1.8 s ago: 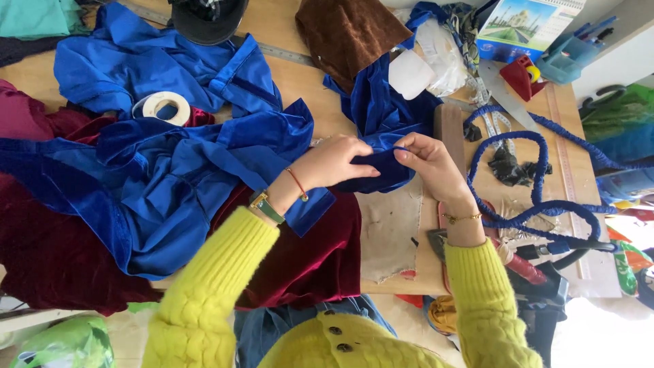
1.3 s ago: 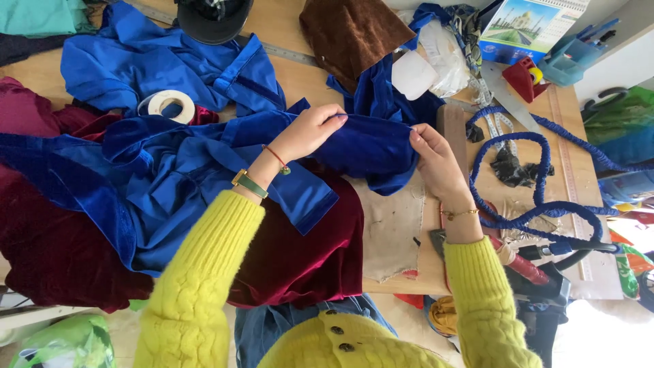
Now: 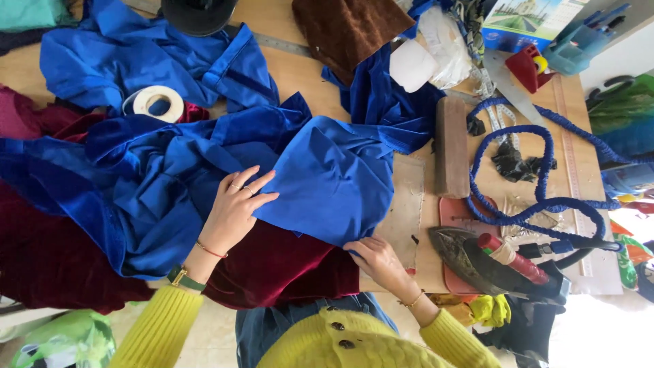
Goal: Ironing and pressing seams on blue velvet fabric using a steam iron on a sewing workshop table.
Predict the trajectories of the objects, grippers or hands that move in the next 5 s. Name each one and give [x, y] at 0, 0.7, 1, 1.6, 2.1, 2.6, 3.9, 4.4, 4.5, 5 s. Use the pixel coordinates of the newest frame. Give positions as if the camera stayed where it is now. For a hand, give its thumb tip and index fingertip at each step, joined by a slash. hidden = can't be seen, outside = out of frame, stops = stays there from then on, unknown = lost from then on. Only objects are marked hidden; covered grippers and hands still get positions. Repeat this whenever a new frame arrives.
blue velvet fabric piece: [342, 172] [333, 172] [332, 175] [364, 166] [369, 156] [325, 194] [312, 182] stops
steam iron with red handle: [496, 266] [496, 266] [496, 266] [496, 266] [496, 266] [496, 266] [476, 260] [319, 227] [305, 221] [305, 243]
left hand: [252, 205]/[275, 196] [315, 251]/[313, 213] [280, 213]/[270, 198] [312, 131]/[307, 137] [299, 114]/[295, 122] [239, 226]/[231, 220] [314, 273]/[304, 233] [302, 276]/[290, 240] [300, 278]/[288, 242] [287, 279]/[280, 253]
right hand: [351, 253]/[343, 246] [332, 223]/[335, 188] [358, 225]/[364, 200] [399, 198]/[398, 198] [424, 194]/[423, 188] [346, 268]/[345, 254] [478, 259]/[482, 236] [346, 220]/[359, 203] [333, 209]/[349, 196] [326, 246]/[342, 227]

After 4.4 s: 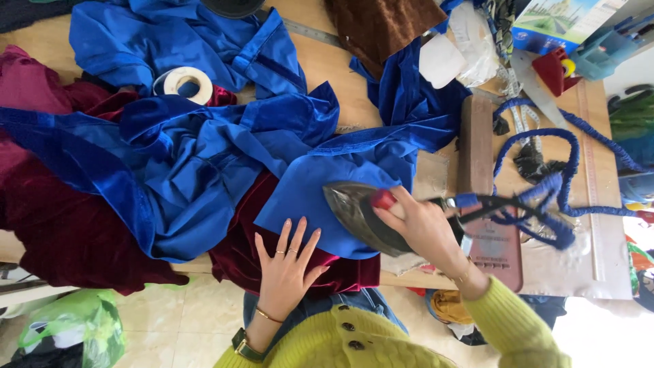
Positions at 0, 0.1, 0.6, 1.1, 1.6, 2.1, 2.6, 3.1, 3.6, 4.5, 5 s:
blue velvet fabric piece: [347, 169] [347, 169] [347, 169] [347, 169] [347, 169] [347, 169] [347, 169] [353, 181] [388, 170] [407, 122] [407, 122]
steam iron with red handle: [383, 217] [373, 211] [362, 233] [378, 187] [359, 215] [358, 231] [383, 191] [374, 242] [481, 257] [523, 260] [523, 260]
left hand: [329, 266]/[319, 230] [327, 268]/[317, 232] [314, 268]/[308, 243] [311, 267]/[304, 244] [280, 251]/[278, 240] [274, 243]/[273, 235] [272, 240]/[268, 231] [279, 215]/[264, 203] [365, 189]/[357, 178] [340, 219]/[336, 208] [344, 210]/[338, 211]
right hand: [379, 213]/[392, 196] [367, 201]/[382, 188] [358, 237]/[374, 220] [374, 171]/[391, 168] [355, 219]/[371, 201] [355, 239]/[366, 219] [374, 186]/[395, 173] [367, 257]/[379, 235] [482, 239]/[484, 233] [413, 208]/[416, 204] [364, 212]/[362, 206]

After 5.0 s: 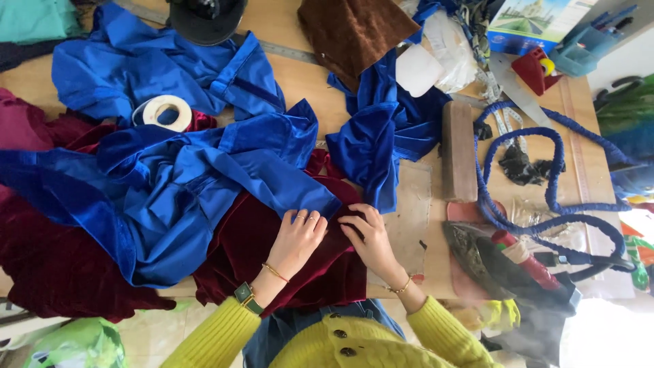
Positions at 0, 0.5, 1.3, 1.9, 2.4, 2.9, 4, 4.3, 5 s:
blue velvet jacket: [169, 189] [172, 191] [170, 190] [166, 188] [162, 194] [164, 192] [199, 201] [196, 196] [173, 191]
left hand: [323, 225]/[317, 226] [307, 197]/[306, 200] [308, 211]/[309, 205] [289, 249]/[292, 238] [298, 211]/[299, 214] [308, 200]/[307, 196] [163, 177]/[135, 159] [152, 181]/[129, 178] outside
right hand: [343, 225]/[340, 219] [320, 228]/[318, 214] [331, 216]/[337, 216] [341, 244]/[336, 234] [322, 216]/[314, 212] [326, 218]/[321, 214] [446, 170]/[457, 152] [333, 221]/[330, 198] [391, 207]/[380, 205]

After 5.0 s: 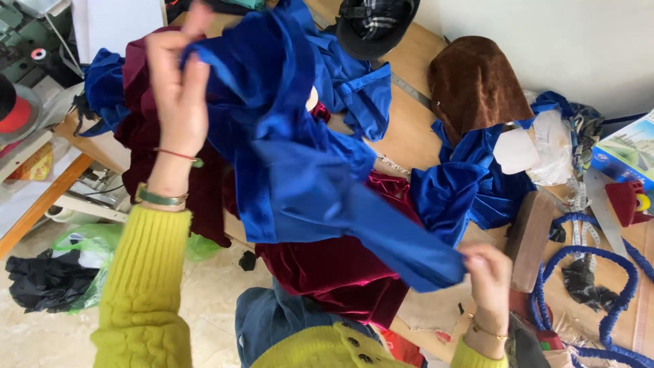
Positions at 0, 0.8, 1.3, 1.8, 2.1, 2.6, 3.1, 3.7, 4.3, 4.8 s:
blue velvet jacket: [291, 153] [295, 187] [323, 91] [391, 33] [337, 129] [338, 151] [340, 154] [341, 160] [331, 145] [402, 118]
left hand: [198, 56]/[192, 55] [251, 184]/[224, 163] outside [294, 11]/outside [259, 93]/[254, 73] [350, 236]/[347, 222] [344, 235]/[338, 243] [289, 259]/[292, 254] [259, 213]/[264, 213] [321, 140]/[330, 125]
right hand: [467, 252]/[455, 247] [350, 145]/[358, 138] outside outside [378, 249]/[377, 235] [413, 186]/[408, 179] [414, 161]/[413, 164] [412, 184]/[406, 192] [402, 154]/[401, 151] [598, 97]/[584, 86]

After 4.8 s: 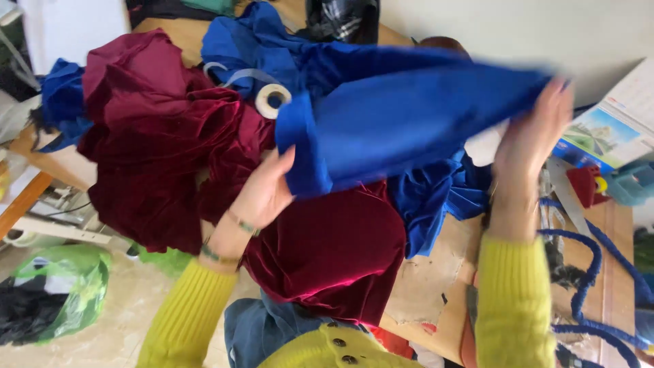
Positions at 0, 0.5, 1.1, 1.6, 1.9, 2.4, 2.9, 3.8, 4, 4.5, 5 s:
blue velvet jacket: [378, 118] [356, 169] [355, 170] [356, 162] [357, 159] [356, 158] [358, 161] [349, 158] stops
white pocket template: [482, 146] [482, 146] [482, 146] [482, 146] [482, 146] [482, 146] [482, 146] [482, 146] [482, 146] [482, 142] [563, 180]
left hand: [299, 143]/[307, 127] [303, 228]/[287, 193] [304, 199]/[290, 178] [303, 193]/[290, 172] [330, 255]/[326, 217] [338, 252]/[339, 242] [340, 251]/[341, 242] [379, 267]/[385, 229] [375, 266]/[383, 230] [367, 270]/[372, 234] [367, 273]/[372, 236]
right hand: [554, 90]/[541, 80] [420, 223]/[423, 222] [414, 214]/[418, 214] [429, 214]/[434, 212] [410, 221]/[419, 207] [390, 236]/[393, 223] [398, 238]/[395, 232] [474, 200]/[482, 193] [482, 188]/[491, 182] [485, 157]/[479, 162] [523, 170]/[528, 170]

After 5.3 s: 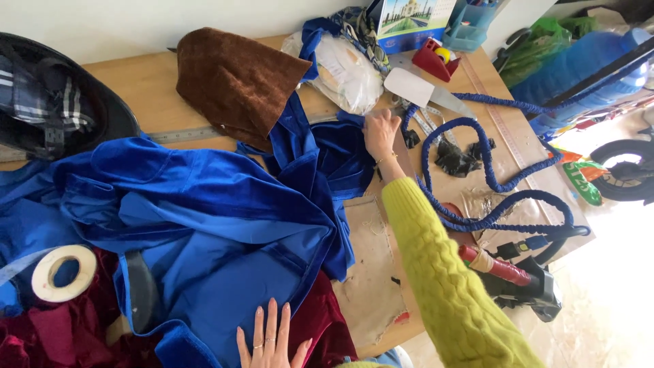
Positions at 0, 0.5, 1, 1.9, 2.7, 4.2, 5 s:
blue velvet fabric piece: [327, 164] [348, 172] [394, 187] [318, 276] [346, 321] outside [295, 262]
left hand: [311, 340]/[285, 306] [305, 341]/[284, 306] [308, 344]/[285, 309] [300, 354]/[303, 353] outside/[325, 366] outside/[354, 320] [338, 324]/[321, 311]
right hand: [368, 129]/[367, 125] [391, 84]/[396, 93] [511, 124]/[511, 133] outside/[299, 349] [395, 211]/[395, 210] [288, 279]/[271, 253] [352, 331]/[351, 289]

